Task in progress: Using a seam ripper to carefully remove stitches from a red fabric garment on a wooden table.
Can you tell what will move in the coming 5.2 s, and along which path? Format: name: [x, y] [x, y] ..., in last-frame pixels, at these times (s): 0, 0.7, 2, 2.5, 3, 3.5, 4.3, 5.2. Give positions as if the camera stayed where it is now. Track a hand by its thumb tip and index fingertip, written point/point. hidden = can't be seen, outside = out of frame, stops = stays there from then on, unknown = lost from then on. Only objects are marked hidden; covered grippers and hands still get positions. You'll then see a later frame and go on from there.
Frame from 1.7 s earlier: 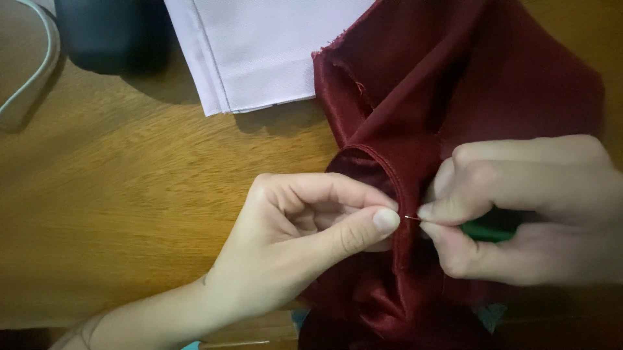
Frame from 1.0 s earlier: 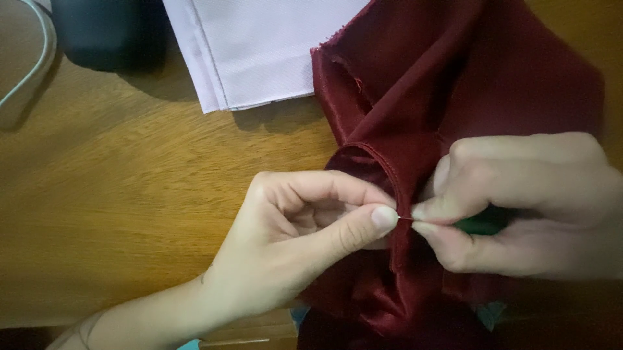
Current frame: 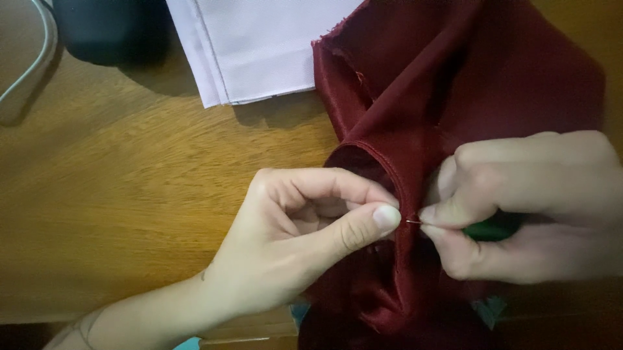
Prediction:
green-handled seam ripper: [477, 230] [475, 230] [461, 260] [456, 261] [458, 264] [458, 264] [482, 228] [492, 235]
left hand: [391, 217]/[397, 219] [390, 219]/[399, 214] [393, 226]/[387, 237] [389, 226]/[383, 238] [390, 225]/[383, 242] [390, 227]/[388, 238] [402, 249]/[396, 240] [401, 246]/[390, 234]
right hand: [415, 227]/[436, 231] [420, 211]/[444, 232] [402, 257]/[424, 255] [404, 258]/[422, 267] [433, 277]/[420, 288] [424, 274]/[441, 293] [427, 230]/[487, 240] [440, 222]/[495, 245]

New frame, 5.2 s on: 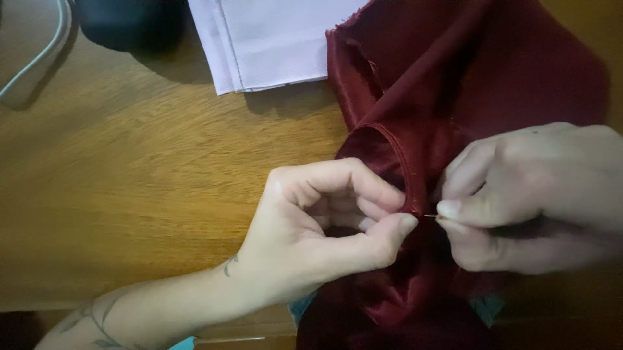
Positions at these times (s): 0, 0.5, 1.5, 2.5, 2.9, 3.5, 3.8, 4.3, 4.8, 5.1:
dark red satin garment: [450, 118] [448, 118] [441, 124] [440, 129] [444, 116] [443, 109] [441, 109] [443, 111] stops
green-handled seam ripper: [496, 227] [488, 223] [460, 251] [454, 266] [496, 230] [494, 216] [476, 215] [476, 219] [482, 201] [480, 214]
left hand: [412, 230]/[401, 218] [411, 229]/[399, 220] [400, 205]/[384, 231] [402, 205]/[387, 233] [391, 188]/[388, 175] [408, 225]/[417, 147] [411, 232]/[417, 144] [411, 227]/[426, 148] [400, 223]/[392, 209] [376, 173]/[407, 164]
right hand: [445, 214]/[499, 237] [432, 216]/[481, 232] [423, 263]/[436, 270] [415, 271]/[406, 268] [440, 216]/[475, 221] [445, 225]/[443, 211] [427, 222]/[419, 204] [425, 215]/[432, 206] [420, 215]/[418, 207] [425, 214]/[425, 212]

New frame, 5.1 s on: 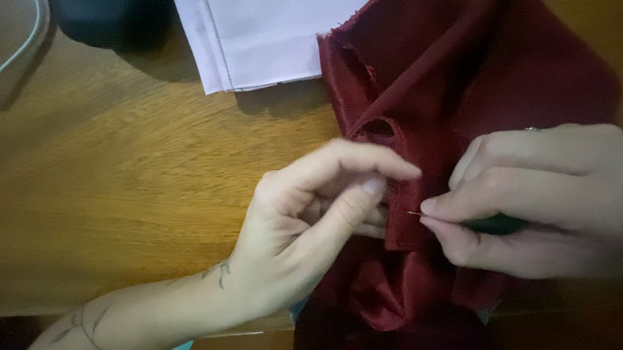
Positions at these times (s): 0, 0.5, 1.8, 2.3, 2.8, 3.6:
green-handled seam ripper: [483, 225] [483, 221] hidden [487, 221] [480, 232] [481, 251]
left hand: [373, 183]/[407, 173] [400, 235]/[414, 225] [407, 233]/[420, 177] [408, 230]/[421, 177] [406, 229]/[421, 183] [397, 220]/[418, 185]

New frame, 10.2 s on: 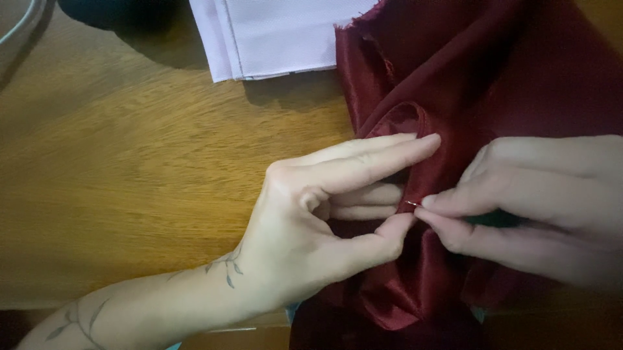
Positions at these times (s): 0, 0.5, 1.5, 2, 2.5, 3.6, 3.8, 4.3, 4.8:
green-handled seam ripper: hidden [484, 241] [493, 256] [494, 205] [490, 213] [482, 226] [484, 228] [488, 232] [487, 226]
left hand: [413, 221]/[431, 144] [409, 218]/[434, 151] [403, 217]/[425, 143] [403, 224]/[428, 129] [407, 221]/[429, 131] [402, 221]/[435, 145] [402, 226]/[434, 147] stops

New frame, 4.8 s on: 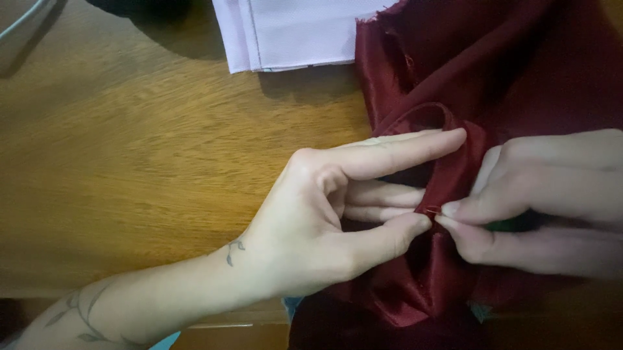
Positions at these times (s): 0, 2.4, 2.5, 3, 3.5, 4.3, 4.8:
green-handled seam ripper: [500, 225] [501, 260] [502, 260] [506, 232] [504, 215] [496, 216] [501, 221]
left hand: [419, 225]/[453, 140] [414, 225]/[454, 137] [411, 225]/[454, 136] [413, 218]/[441, 117] [427, 226]/[445, 117] stops
right hand: [445, 235]/[441, 230] [446, 257]/[446, 262] [446, 258]/[446, 265] [440, 243]/[504, 261] [437, 219]/[499, 249] [442, 227]/[474, 253] [437, 223]/[504, 239]

